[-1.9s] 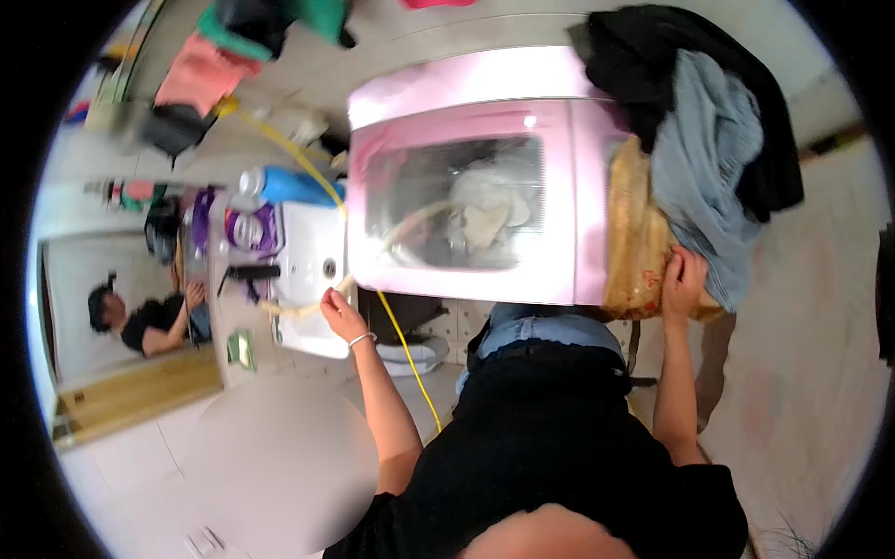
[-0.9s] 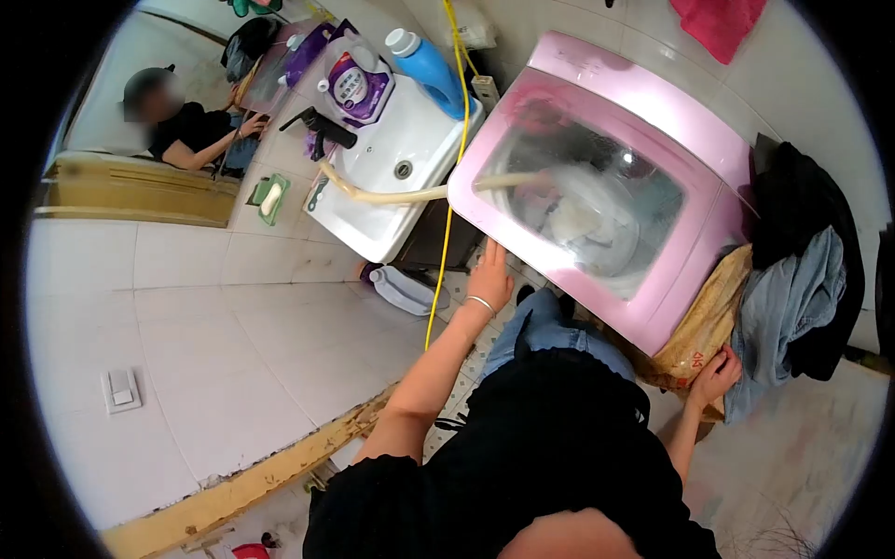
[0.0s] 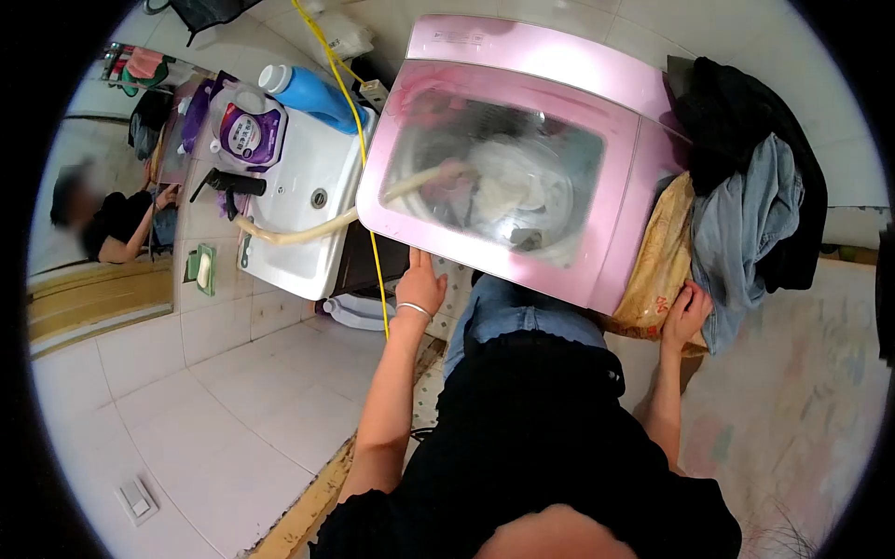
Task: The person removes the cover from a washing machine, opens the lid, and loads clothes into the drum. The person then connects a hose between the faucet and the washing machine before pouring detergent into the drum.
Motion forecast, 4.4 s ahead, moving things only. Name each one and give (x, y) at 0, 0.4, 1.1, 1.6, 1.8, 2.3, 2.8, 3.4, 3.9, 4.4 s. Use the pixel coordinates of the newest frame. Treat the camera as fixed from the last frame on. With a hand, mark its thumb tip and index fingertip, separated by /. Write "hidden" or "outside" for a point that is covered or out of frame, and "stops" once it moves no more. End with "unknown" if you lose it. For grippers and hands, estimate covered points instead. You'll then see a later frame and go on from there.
left hand: (443, 278)/(421, 241) (442, 280)/(421, 240) (441, 281)/(421, 241) (440, 281)/(423, 241) (440, 281)/(423, 239) (441, 280)/(421, 242) (441, 280)/(422, 240) (257, 242)/(267, 245) (243, 208)/(251, 210) (244, 198)/(246, 208)
right hand: (690, 289)/(689, 283) (691, 288)/(691, 282) (693, 288)/(690, 282) (692, 288)/(690, 282) (692, 288)/(690, 282) (693, 288)/(690, 282) (691, 288)/(690, 283) (691, 287)/(692, 280) (547, 249)/(546, 241) (508, 264)/(509, 255)

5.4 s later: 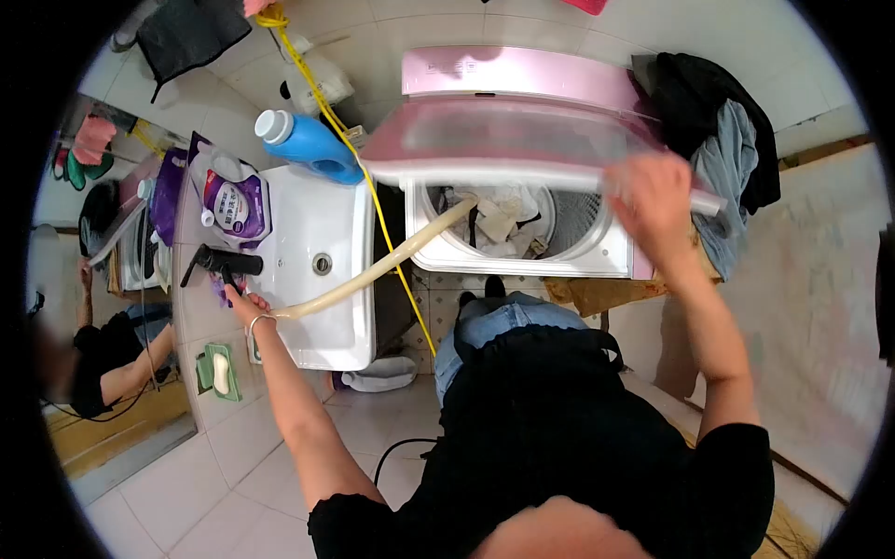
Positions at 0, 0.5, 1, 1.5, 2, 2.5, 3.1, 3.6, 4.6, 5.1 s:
pink washing machine lid with window: (524, 143) (524, 49) stops
beige water hose: (371, 274) (378, 268) (380, 270) (385, 274) (423, 315) (418, 316) (397, 327) (395, 328) (436, 316) (431, 320)
purple and white detergent pouch: (232, 203) (232, 203) (232, 203) (232, 203) (232, 203) (232, 203) (232, 203) (234, 204) (640, 192) (642, 201)
right hand: (616, 191)/(609, 172) outside (491, 211)/(473, 188) (481, 215)/(470, 202) (513, 260)/(503, 249) (503, 267)/(488, 241) (394, 223)/(373, 209) (211, 193)/(196, 207) (603, 143)/(607, 125) (601, 183)/(575, 155)

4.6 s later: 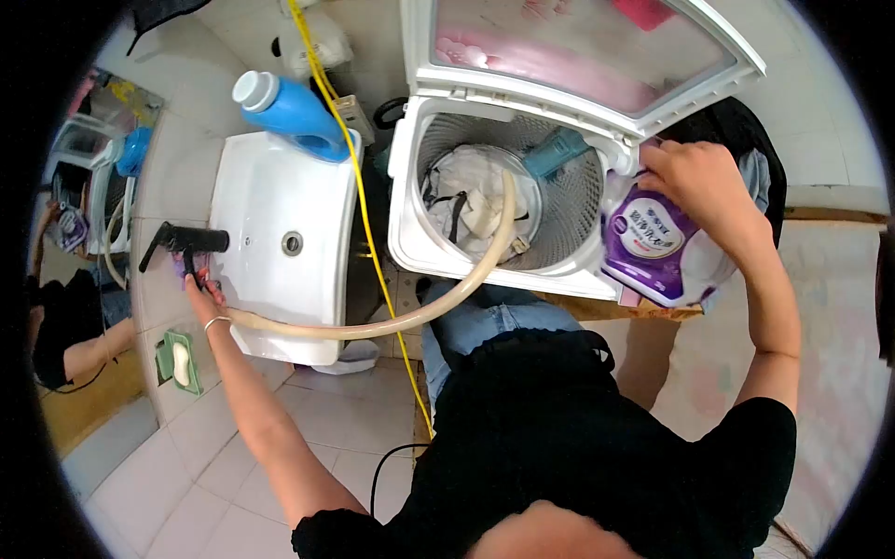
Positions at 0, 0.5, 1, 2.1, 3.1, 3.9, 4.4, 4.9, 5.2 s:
beige water hose: (413, 320) (402, 325) (391, 321) (398, 309) stops
purple and white detergent pouch: (660, 235) (646, 228) (643, 226) (612, 189) (596, 180) (589, 177) (591, 179) (592, 177) (593, 169)
right hand: (644, 183)/(654, 165) (611, 206)/(591, 171) (700, 253)/(726, 248) (671, 218)/(687, 201) (653, 209)/(672, 190) (646, 205)/(666, 185) (650, 200)/(667, 181) (660, 197)/(669, 188) (666, 195)/(673, 189)

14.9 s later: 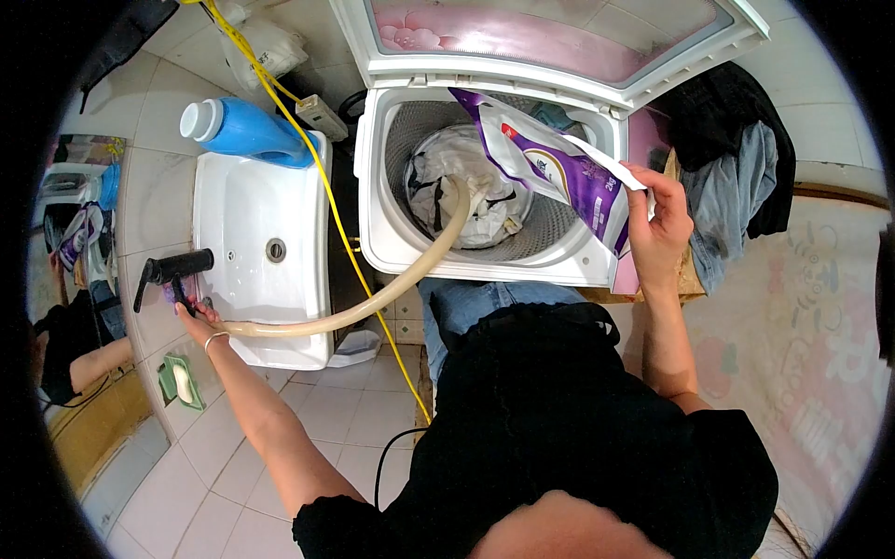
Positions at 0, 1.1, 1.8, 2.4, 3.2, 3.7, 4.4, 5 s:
right hand: (633, 185)/(638, 172) (622, 189)/(625, 176) (618, 190)/(621, 178) (619, 184)/(621, 173) (618, 186)/(619, 173) (621, 184)/(623, 174) (619, 182)/(623, 171) (616, 176)/(619, 167)

